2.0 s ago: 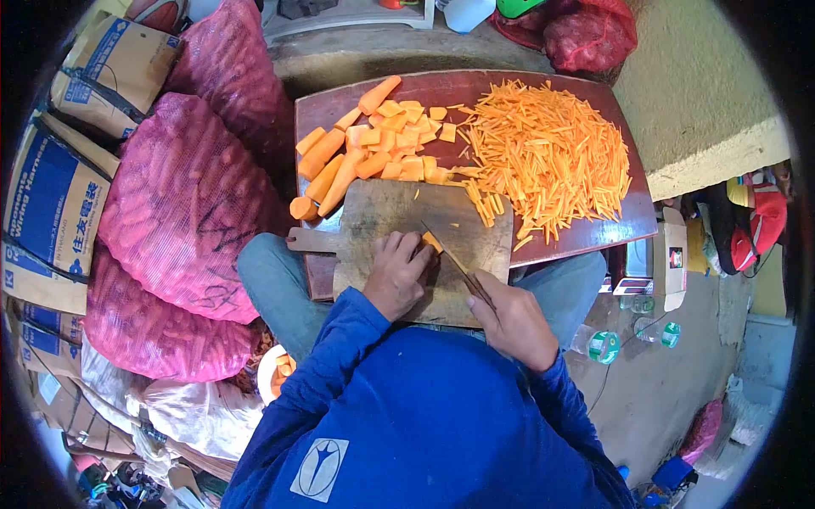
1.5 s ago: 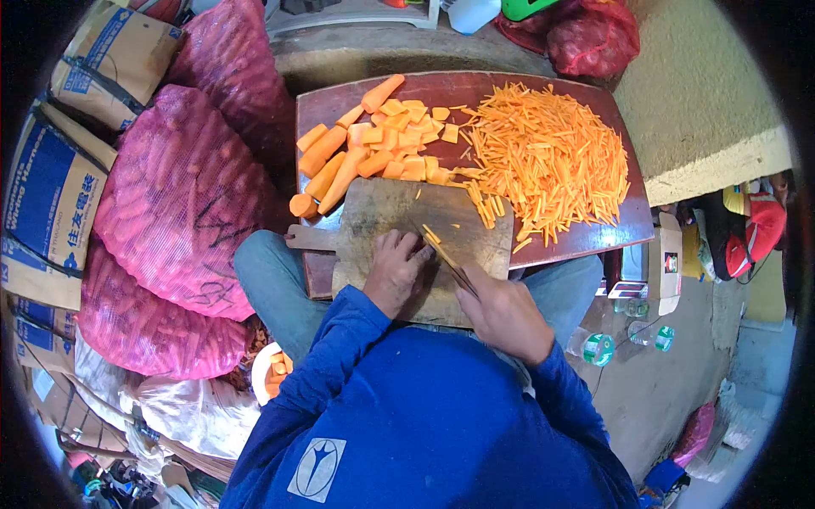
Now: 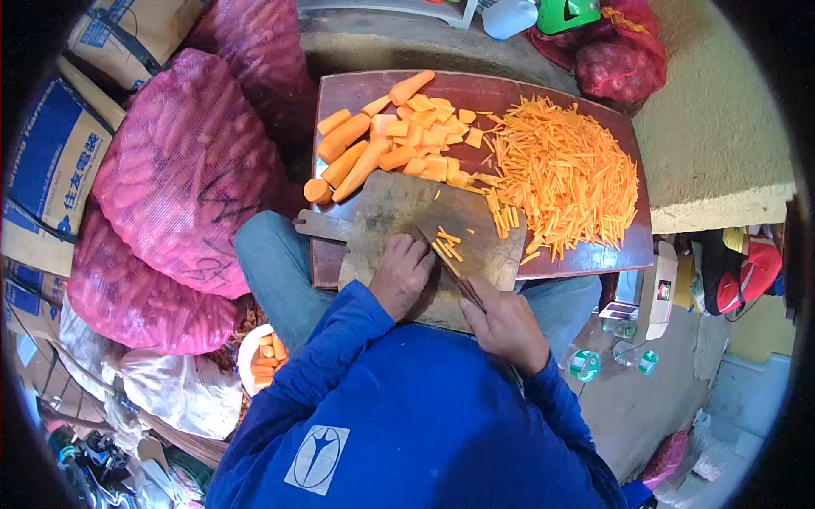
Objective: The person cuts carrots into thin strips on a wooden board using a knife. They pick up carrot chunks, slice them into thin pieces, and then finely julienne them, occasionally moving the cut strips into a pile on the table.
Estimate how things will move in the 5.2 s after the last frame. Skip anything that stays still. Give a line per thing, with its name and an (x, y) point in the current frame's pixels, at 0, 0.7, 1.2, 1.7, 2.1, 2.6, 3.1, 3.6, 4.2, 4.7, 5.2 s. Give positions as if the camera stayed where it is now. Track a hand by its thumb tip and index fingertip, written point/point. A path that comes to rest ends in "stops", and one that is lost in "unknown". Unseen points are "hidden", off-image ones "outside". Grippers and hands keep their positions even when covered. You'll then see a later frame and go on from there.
kitchen knife with striped blade: (448, 263) (442, 258) (441, 255) (459, 252) (513, 223) (502, 244) (498, 247) (494, 249) (460, 263) (457, 267) (453, 268)
carrot piece: (434, 168) (434, 168) (434, 168) (434, 168) (434, 168) (434, 168) (444, 169) (446, 202) (440, 257) stops
left hand: (427, 274)/(431, 254) (427, 275)/(430, 255) (426, 274)/(429, 255) (422, 261)/(424, 250) (414, 259)/(413, 254) (407, 179)/(409, 159) (432, 171)/(448, 157) (442, 195)/(441, 180) (434, 275)/(434, 251) (431, 275)/(440, 256) (422, 281)/(436, 256)
right hand: (464, 304)/(465, 284) (455, 297)/(461, 274) (454, 295)/(458, 272) (475, 297)/(479, 276) (524, 262)/(527, 248) (509, 280)/(515, 261) (505, 286)/(511, 265) (500, 290)/(506, 269) (470, 302)/(472, 273) (467, 308)/(469, 279) (462, 309)/(469, 283)

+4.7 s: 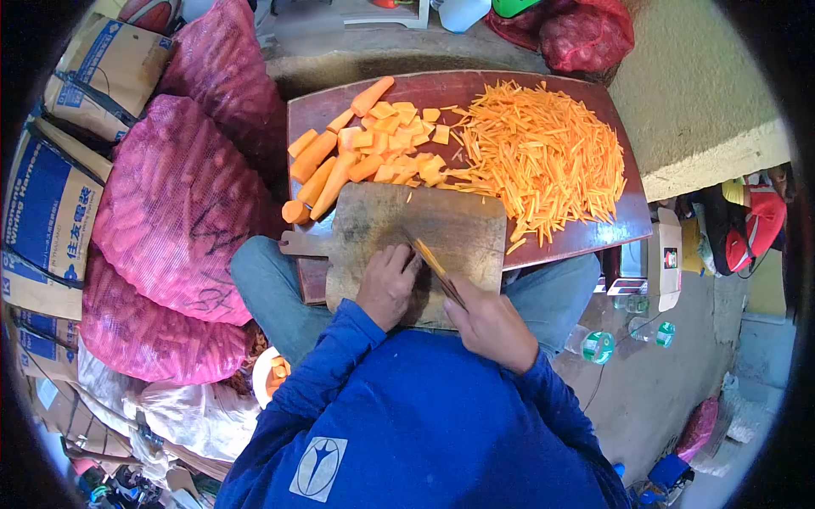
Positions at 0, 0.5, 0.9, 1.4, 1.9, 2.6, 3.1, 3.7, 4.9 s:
kitchen knife with striped blade: (434, 266) (429, 268) (426, 270) (417, 260) (413, 262) (413, 270) (407, 260) (409, 269) (402, 262)
left hand: (413, 278)/(418, 258) (406, 285)/(415, 258) (410, 284)/(414, 257) (404, 291)/(414, 264) (401, 288)/(413, 262) (397, 286)/(405, 262) (398, 292)/(404, 263) (397, 290)/(401, 264) (396, 288)/(398, 266)
right hand: (450, 306)/(448, 277) (443, 308)/(447, 281) (442, 310)/(446, 287) (433, 296)/(434, 273) (433, 304)/(434, 279) (434, 308)/(433, 281) (428, 300)/(428, 272) (427, 305)/(425, 281) (421, 298)/(420, 271)

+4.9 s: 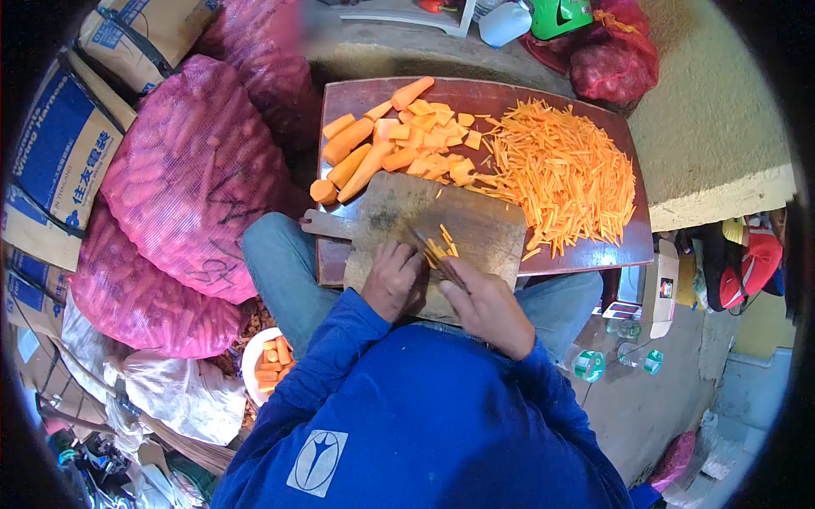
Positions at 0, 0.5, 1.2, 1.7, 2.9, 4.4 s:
kitchen knife with striped blade: (430, 252) (456, 257) (507, 232) (499, 235) (495, 252) (556, 205)
stack of carrot slices: hidden hidden (458, 166) (467, 164) hidden (441, 242)
left hand: (415, 280)/(422, 258) (392, 255)/(395, 241) (418, 224)/(420, 215) (455, 172)/(464, 156) (488, 248)/(493, 204) (436, 244)/(436, 222)
right hand: (445, 289)/(447, 264) (480, 298)/(481, 269) (523, 269)/(527, 242) (510, 282)/(520, 252) (504, 298)/(507, 270) (560, 235)/(565, 212)

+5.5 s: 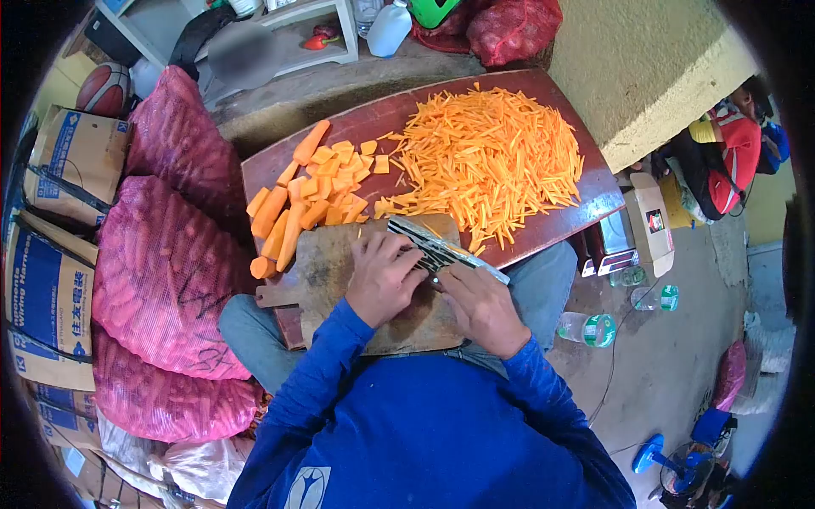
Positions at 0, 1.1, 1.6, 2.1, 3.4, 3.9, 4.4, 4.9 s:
kitchen knife with striped blade: (436, 251) (419, 251) (425, 253) (424, 254) (422, 264) (407, 285) (404, 286) (398, 289)
stack of carrot slices: hidden (361, 285) (371, 280) (381, 285) (389, 291) (392, 280) stops
left hand: (422, 274)/(421, 258) (361, 312)/(352, 276) (371, 301)/(368, 274) (384, 307)/(378, 277) (381, 307)/(384, 285) (387, 303)/(388, 282) stops
right hand: (451, 298)/(444, 275) (444, 294)/(440, 273) (449, 303)/(438, 269) (451, 306)/(438, 268) (446, 308)/(444, 273) (434, 321)/(429, 292) (431, 331)/(427, 296) (423, 332)/(423, 302)

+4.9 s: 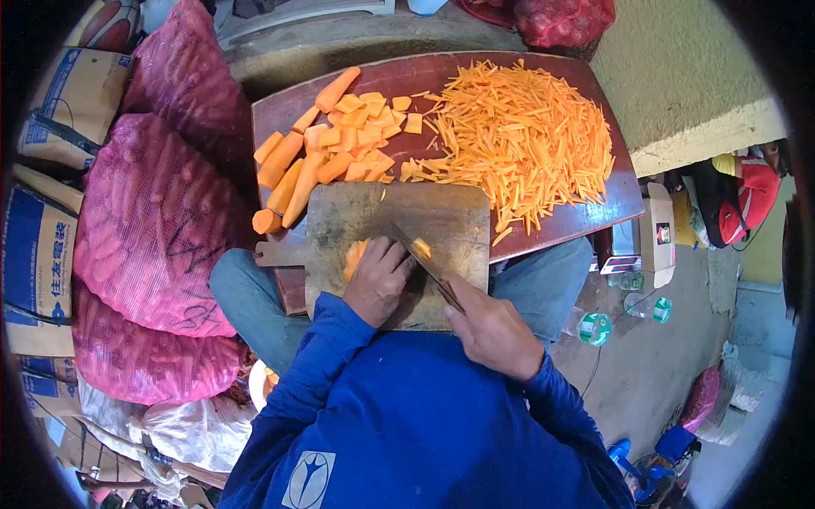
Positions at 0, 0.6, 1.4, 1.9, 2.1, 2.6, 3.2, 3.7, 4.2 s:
kitchen knife with striped blade: (425, 263) (420, 263) (415, 262) (411, 260) (411, 258) (410, 256) (410, 257) (426, 250) (479, 220)
right hand: (448, 314)/(450, 281) (445, 311)/(447, 282) (435, 306)/(437, 272) (431, 302)/(433, 271) (432, 303)/(433, 270) (432, 300)/(431, 270) (437, 301)/(433, 275) (447, 299)/(445, 269) (487, 261)/(491, 234)

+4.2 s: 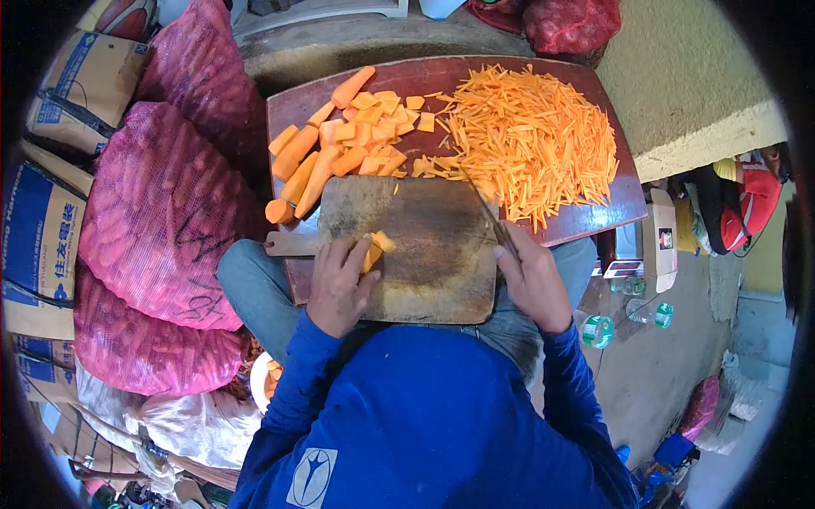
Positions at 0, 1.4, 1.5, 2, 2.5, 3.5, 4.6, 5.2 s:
kitchen knife with striped blade: (489, 214) (445, 258) (453, 256) (453, 256) (451, 257) (428, 246) (420, 246) (417, 248)
small bunch of carrot slices: (376, 249) (407, 238) (417, 236) (419, 236) (420, 234) (420, 233) (418, 236) (415, 239)
left hand: (372, 277)/(369, 241) (393, 256)/(403, 231) (412, 254)/(416, 232) (409, 255)/(415, 240) (412, 254)/(419, 238) (408, 255)/(413, 234) (401, 261)/(407, 239) (399, 270)/(405, 245)
right hand: (497, 254)/(501, 228) (467, 295)/(463, 272) (477, 296)/(474, 272) (471, 293)/(468, 267) (470, 296)/(468, 269) (449, 284)/(447, 258) (439, 283)/(443, 264) (439, 290)/(439, 268)

